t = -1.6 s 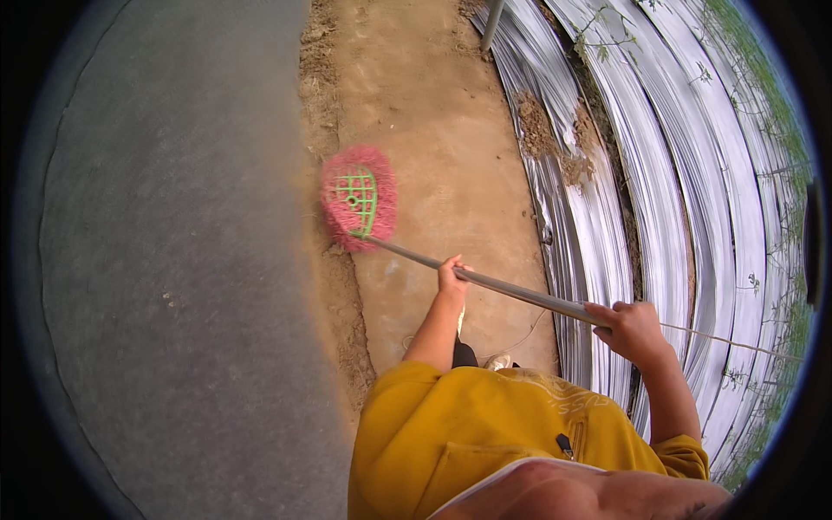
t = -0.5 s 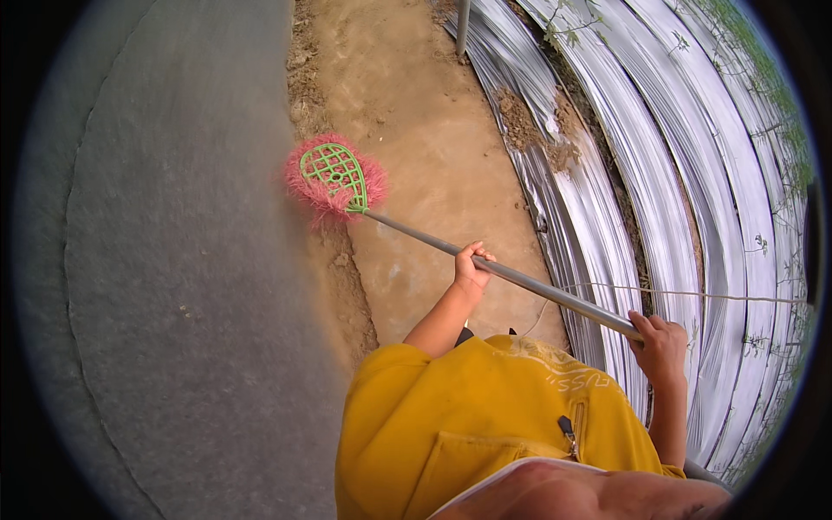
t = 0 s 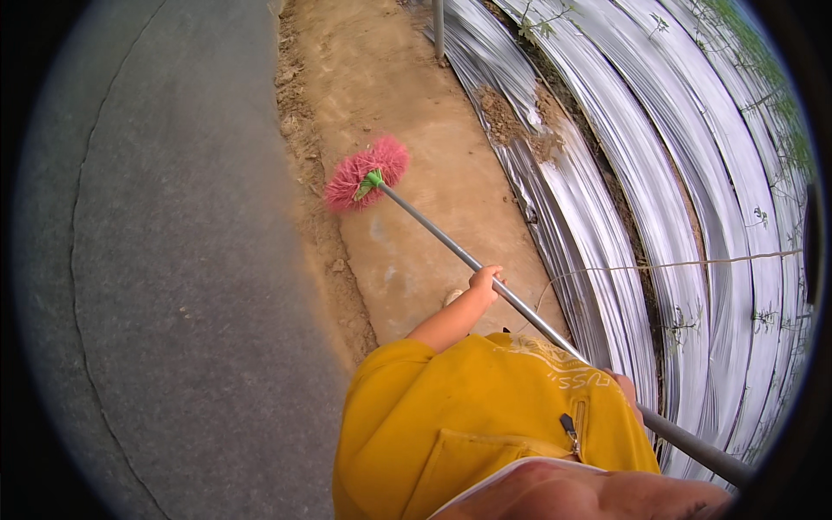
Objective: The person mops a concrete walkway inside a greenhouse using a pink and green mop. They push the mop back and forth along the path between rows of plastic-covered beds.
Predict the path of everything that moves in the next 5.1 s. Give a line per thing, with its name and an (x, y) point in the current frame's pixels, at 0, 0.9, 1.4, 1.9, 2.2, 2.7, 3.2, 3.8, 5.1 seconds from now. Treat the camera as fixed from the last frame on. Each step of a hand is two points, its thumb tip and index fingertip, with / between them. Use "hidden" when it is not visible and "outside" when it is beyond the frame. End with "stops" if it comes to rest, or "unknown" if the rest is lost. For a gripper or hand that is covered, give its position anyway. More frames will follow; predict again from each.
pink and green mop with metal handle: (368, 175) (375, 169) (374, 72) (413, 46) (410, 30) (438, 47) (449, 61) (445, 51) (433, 14)
left hand: (499, 266)/(494, 269) (503, 264)/(499, 269) (481, 164)/(478, 176) (494, 112)/(491, 115) (479, 105)/(478, 112) (413, 108)/(411, 110) (449, 99)/(447, 103) (459, 134)/(456, 136) (486, 118)/(484, 118)
right hand: (596, 385)/(601, 375) (596, 369)/(603, 358) (594, 322)/(597, 315) (573, 95)/(571, 74) (554, 22)/(565, 8) (510, 4)/outside (533, 34)/(540, 36) (527, 7)/(538, 10) (585, 31)/(599, 26)

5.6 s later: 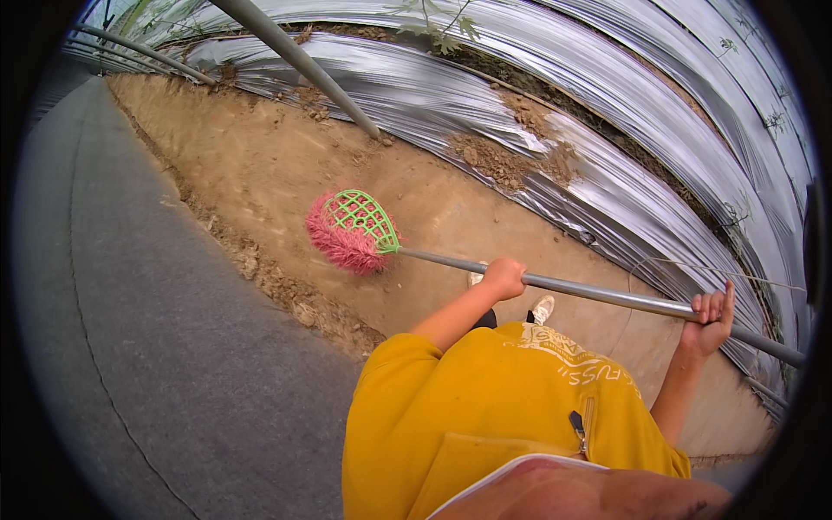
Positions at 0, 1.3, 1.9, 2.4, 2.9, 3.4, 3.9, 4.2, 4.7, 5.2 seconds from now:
pink and green mop with metal handle: (356, 227) (328, 166) (321, 160) (316, 216) (408, 174) (389, 161) (367, 188) (384, 209) (356, 209) (379, 285)
left hand: (525, 278)/(521, 277) (503, 200)/(501, 200) (494, 185)/(490, 186) (493, 233)/(487, 234) (562, 255)/(562, 251) (549, 234)/(547, 232) (570, 262)/(566, 260) (541, 280)/(537, 278) (559, 260)/(555, 258) (537, 292)/(532, 290)
right hand: (732, 294)/(730, 281) (754, 175)/(744, 165) (730, 152)/(719, 141) (708, 176)/(698, 170) (782, 281)/(777, 270) (771, 271)/(765, 263) (796, 306)/(792, 298) (749, 278)/(741, 280) (780, 289)/(776, 272) (717, 238)/(706, 235)

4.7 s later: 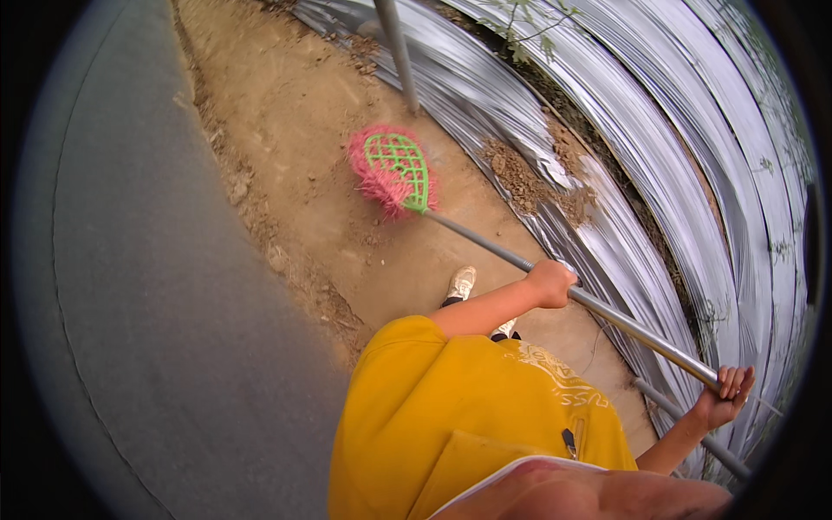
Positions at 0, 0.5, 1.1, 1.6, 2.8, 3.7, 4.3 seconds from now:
pink and green mop with metal handle: (394, 170) (384, 256) (318, 242) (335, 339) (378, 351) (410, 318) (410, 344)
left hand: (566, 293)/(563, 290) (529, 315)/(525, 312) (539, 292)/(534, 287) (502, 338)/(498, 337) (587, 340)/(581, 340) (577, 314)/(573, 316) (586, 337)/(582, 338)
right hand: (751, 383)/(752, 368) (715, 322)/(708, 317) (773, 354)/(767, 354) (688, 309)/(679, 308) (778, 379)/(770, 388) (758, 387)/(748, 396) (765, 398)/(758, 403)

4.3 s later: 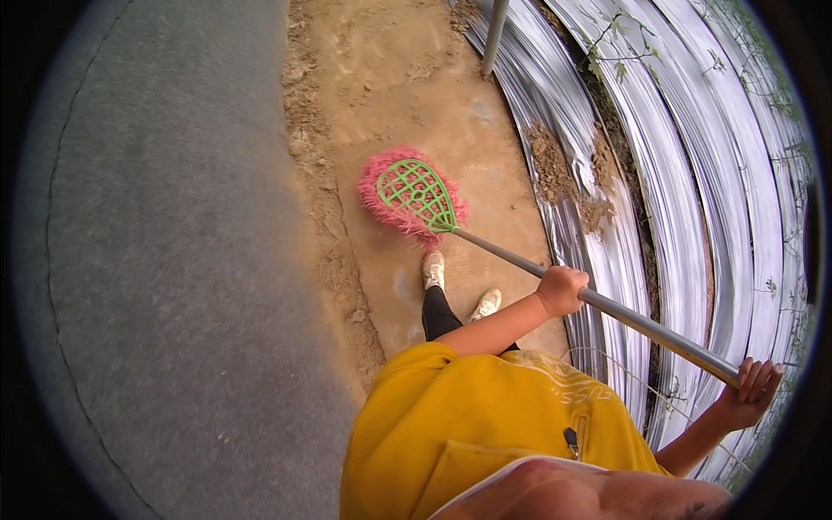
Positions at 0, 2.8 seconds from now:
pink and green mop with metal handle: (413, 195) (327, 122)
left hand: (580, 291)/(577, 289) (458, 124)/(450, 127)

